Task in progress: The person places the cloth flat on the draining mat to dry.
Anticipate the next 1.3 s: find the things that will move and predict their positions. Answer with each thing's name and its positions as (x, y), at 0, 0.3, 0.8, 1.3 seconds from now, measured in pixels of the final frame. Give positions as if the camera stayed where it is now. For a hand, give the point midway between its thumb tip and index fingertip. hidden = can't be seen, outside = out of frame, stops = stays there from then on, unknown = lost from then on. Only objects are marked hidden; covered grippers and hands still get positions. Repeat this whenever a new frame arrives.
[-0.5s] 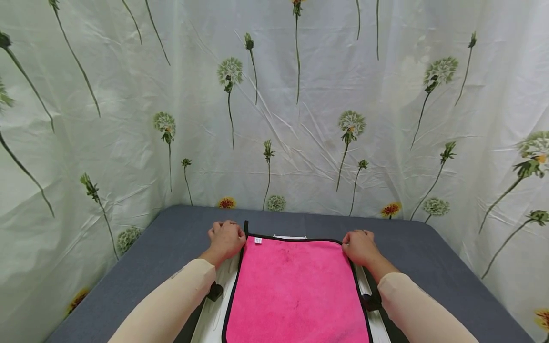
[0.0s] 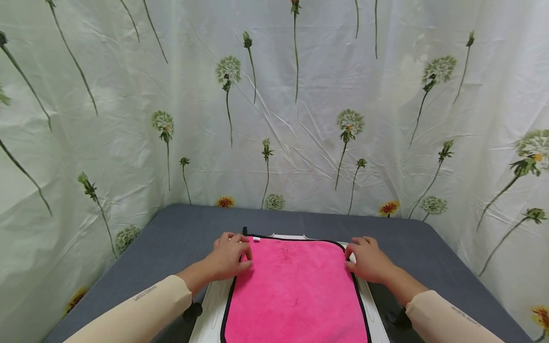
left hand: (247, 267) (240, 303) outside unknown
right hand: (344, 266) (348, 298) outside unknown

